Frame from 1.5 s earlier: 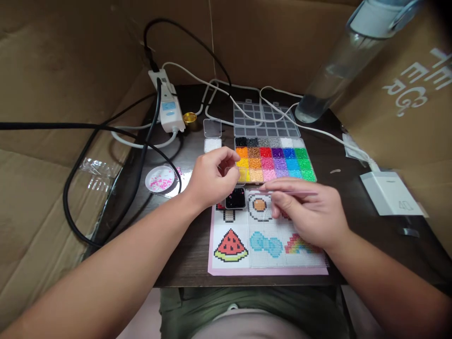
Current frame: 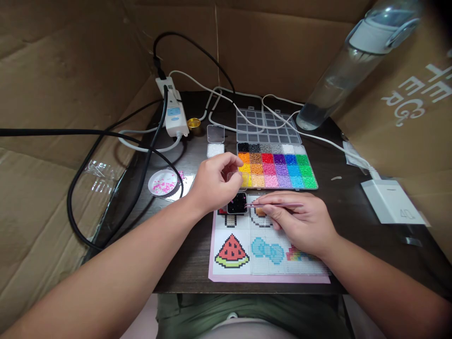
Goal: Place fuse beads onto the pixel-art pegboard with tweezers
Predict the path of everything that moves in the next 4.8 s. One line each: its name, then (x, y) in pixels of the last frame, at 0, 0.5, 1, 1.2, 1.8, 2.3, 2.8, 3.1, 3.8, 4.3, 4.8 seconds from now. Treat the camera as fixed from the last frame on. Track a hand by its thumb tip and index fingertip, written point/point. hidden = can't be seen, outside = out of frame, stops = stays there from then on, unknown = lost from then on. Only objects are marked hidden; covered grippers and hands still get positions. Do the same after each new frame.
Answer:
pink tweezers: (275, 205) (276, 205) (293, 201) (326, 199) (341, 225) (326, 221) (328, 222) (327, 222) (325, 220) stops
right hand: (262, 205)/(255, 206) (262, 205)/(254, 207) (277, 198)/(269, 197) (301, 194)/(295, 191) (324, 218)/(318, 213) (312, 217)/(304, 212) (310, 216)/(303, 211) (311, 218)/(304, 212) (311, 215)/(302, 212) stops

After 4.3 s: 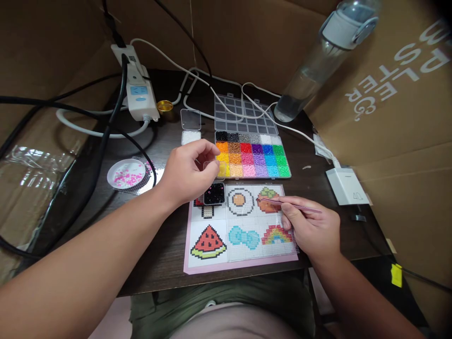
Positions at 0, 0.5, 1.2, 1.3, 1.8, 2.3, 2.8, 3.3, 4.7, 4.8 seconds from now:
pink tweezers: (292, 205) (293, 205) (293, 206) (293, 206) (293, 206) (296, 205) (307, 196) (278, 184) (283, 182) (285, 183)
left hand: (218, 165)/(218, 160) (218, 165)/(218, 159) (217, 165)/(218, 159) (217, 165)/(218, 159) (217, 165)/(218, 158) (216, 166)/(218, 161) (241, 185)/(235, 173) (246, 187)/(245, 185) (244, 185)/(255, 185) (244, 185)/(255, 185)
right hand: (282, 202)/(273, 200) (283, 202)/(275, 199) (283, 204)/(275, 199) (283, 204)/(275, 199) (282, 204)/(275, 200) (284, 203)/(278, 199) (298, 191)/(293, 190) (279, 176)/(273, 180) (286, 176)/(276, 179) (286, 177)/(276, 179)

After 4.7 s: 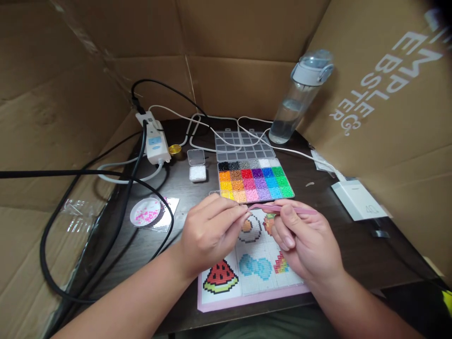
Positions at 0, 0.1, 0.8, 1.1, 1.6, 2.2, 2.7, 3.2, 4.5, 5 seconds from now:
pink tweezers: (281, 209) (283, 210) (283, 209) (283, 211) (311, 215) (303, 228) (303, 228) (343, 198) (255, 228) (254, 228)
left hand: (246, 214)/(255, 214) (246, 215)/(255, 215) (248, 216)/(252, 212) (249, 216)/(252, 213) (246, 214)/(250, 211) (240, 207)/(245, 208) (234, 204)/(239, 205) (224, 193)/(227, 197) stops
right hand: (282, 204)/(275, 206) (282, 204)/(275, 206) (280, 205)/(274, 208) (283, 206)/(276, 208) (303, 210)/(299, 209) (292, 224)/(285, 221) (292, 224)/(284, 221) (337, 192)/(330, 185) (243, 228)/(235, 229) (242, 229)/(235, 230)

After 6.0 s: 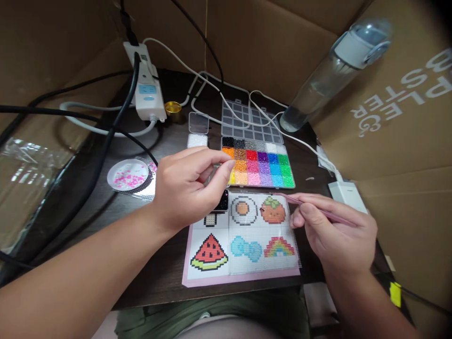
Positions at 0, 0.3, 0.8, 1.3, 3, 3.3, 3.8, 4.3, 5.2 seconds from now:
pink tweezers: (318, 209) (306, 225) (300, 224) (301, 224) hidden (266, 225) (255, 226) stops
left hand: (231, 164)/(235, 171) (233, 164)/(237, 173) (234, 166)/(236, 175) (234, 166)/(235, 176) (211, 176)/(183, 194) (208, 177)/(177, 194) (207, 176)/(178, 200) stops
right hand: (300, 204)/(294, 201) (293, 218)/(286, 215) (289, 218)/(280, 215) (289, 218)/(282, 215) unknown

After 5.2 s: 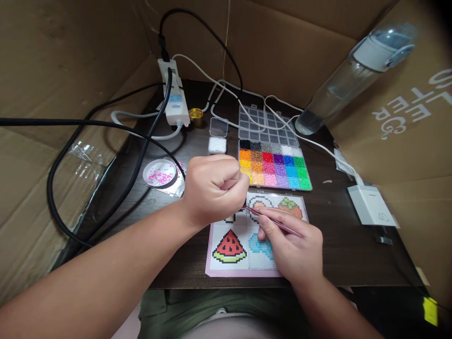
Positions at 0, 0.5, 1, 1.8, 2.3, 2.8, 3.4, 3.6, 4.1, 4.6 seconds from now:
pink tweezers: (273, 220) (274, 219) (274, 219) (283, 221) (338, 233) (322, 228) (324, 229) (323, 229) (321, 226) (320, 226)
left hand: (235, 174)/(213, 193) (236, 174)/(214, 194) (236, 175)/(215, 194) (235, 175)/(215, 193) (234, 174)/(213, 191) (236, 175)/(215, 189) (240, 164)/(213, 187) (243, 158)/(213, 185) (251, 155)/(216, 185) (250, 156)/(216, 186)
right hand: (262, 216)/(254, 211) (262, 214)/(256, 207) (262, 214)/(255, 207) (269, 215)/(263, 205) (320, 222)/(316, 214) (307, 222)/(302, 216) (308, 221)/(302, 215) (307, 220)/(302, 215) stops

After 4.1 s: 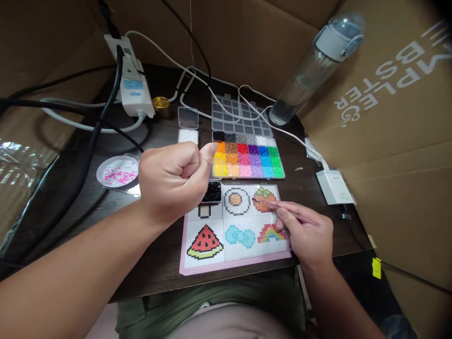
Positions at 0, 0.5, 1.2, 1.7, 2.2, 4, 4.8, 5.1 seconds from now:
pink tweezers: (291, 213) (290, 213) (293, 214) (292, 215) (291, 212) (298, 222) (247, 217) (247, 212)
right hand: (279, 209)/(273, 204) (278, 208)/(272, 202) (278, 210)/(274, 204) (279, 210)/(276, 204) (278, 209)/(274, 203) (272, 217)/(266, 209) (234, 211)/(225, 200) (235, 207)/(229, 195)

